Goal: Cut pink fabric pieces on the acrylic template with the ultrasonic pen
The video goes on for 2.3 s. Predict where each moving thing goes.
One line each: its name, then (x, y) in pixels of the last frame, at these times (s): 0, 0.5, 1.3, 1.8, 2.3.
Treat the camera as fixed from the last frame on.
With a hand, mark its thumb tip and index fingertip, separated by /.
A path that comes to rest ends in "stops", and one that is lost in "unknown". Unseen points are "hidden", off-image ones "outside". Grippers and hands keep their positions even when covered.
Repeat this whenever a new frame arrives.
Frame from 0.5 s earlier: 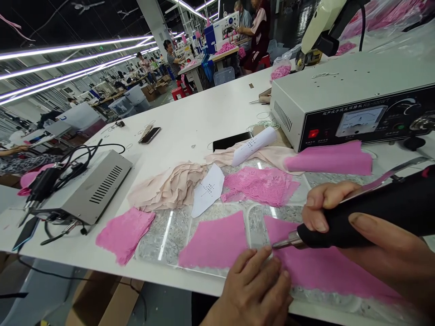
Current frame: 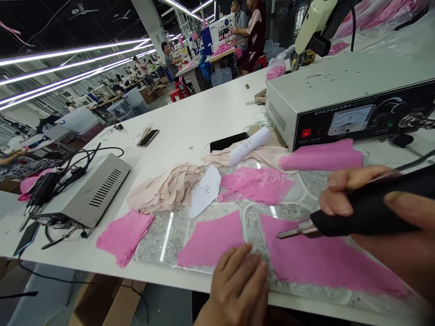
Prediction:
left hand: (263, 281)/(270, 267) (300, 271)/(309, 261) (339, 265)/(338, 247) (352, 266)/(345, 242) (351, 264)/(344, 243)

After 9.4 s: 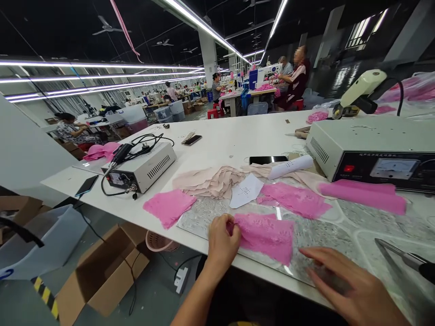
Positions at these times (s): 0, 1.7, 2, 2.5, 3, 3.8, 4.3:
small pink layered fabric piece: (263, 236) (201, 189) (170, 209) (169, 205) stops
wide pink lace piece: hidden hidden hidden (282, 195) (298, 200) (296, 201) (294, 201)
left hand: (231, 226)/(235, 226) (178, 183)/(179, 178) (160, 193)/(164, 194) (262, 196)/(263, 193) (287, 200)/(283, 193) (288, 198)/(287, 190) (293, 194)/(293, 187)
right hand: (310, 273)/(305, 258) (195, 187)/(202, 189) (180, 217)/(185, 213) (296, 205)/(306, 209) (302, 200)/(308, 206) (300, 200)/(307, 207) (303, 198)/(310, 205)

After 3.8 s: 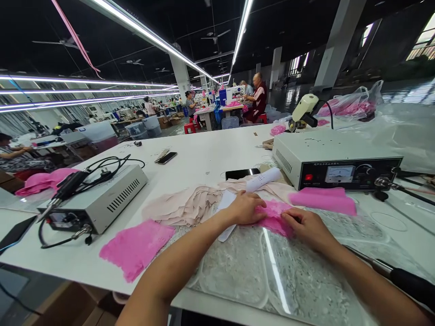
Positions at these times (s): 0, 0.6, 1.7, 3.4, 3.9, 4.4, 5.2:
wide pink lace piece: (274, 217) (272, 217) (276, 217) (276, 227) (268, 227) (263, 241) (266, 256)
right hand: (277, 216)/(284, 221) (279, 213)/(287, 219) (275, 213)/(279, 213) (303, 244)/(303, 249) (280, 238)/(281, 246) (267, 239)/(273, 246) (270, 248)/(270, 248)

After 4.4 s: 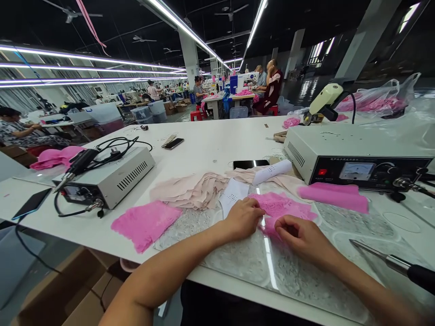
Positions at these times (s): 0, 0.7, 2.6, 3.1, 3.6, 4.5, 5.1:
wide pink lace piece: (272, 226) (276, 239) (342, 260) stops
small pink lace piece: hidden hidden (259, 248) (255, 253) (255, 252) (269, 256) (251, 249)
left hand: (260, 217)/(264, 217) (268, 235)/(265, 249) (240, 242)/(239, 245) (220, 245)/(230, 249) (223, 257)/(227, 262) (264, 255)/(273, 246) (213, 254)/(222, 255)
right hand: (273, 226)/(278, 233) (276, 234)/(275, 235) (317, 275)/(304, 269) (286, 256)/(282, 262) (288, 257)/(282, 262) (284, 250)/(285, 254) (282, 262)/(269, 249)

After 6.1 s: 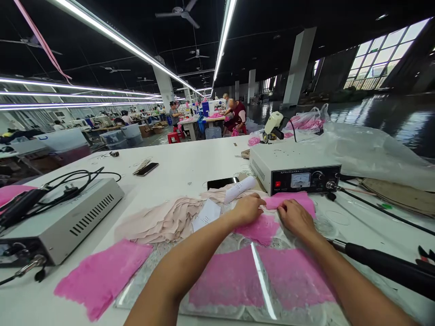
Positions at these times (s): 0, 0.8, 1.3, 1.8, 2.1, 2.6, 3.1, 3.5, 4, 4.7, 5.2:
small plain pink fabric piece: (284, 201) (254, 219) (225, 263) (229, 249) (233, 277) (231, 276) (228, 280) stops
wide plain pink fabric piece: hidden hidden hidden hidden hidden hidden (293, 201) (291, 201) (279, 199) (296, 270) (306, 273)
left hand: (267, 211)/(266, 203) (239, 205)/(241, 204) (192, 264)/(202, 262) (198, 247)/(208, 246) (191, 284)/(203, 283) (185, 296)/(200, 297) (248, 219)/(252, 217) (274, 201)/(273, 195) (284, 194)/(284, 184) (283, 246)/(287, 240) (286, 287)/(295, 277)
right hand: (276, 208)/(280, 205) (274, 213)/(270, 209) (255, 262)/(239, 262) unknown

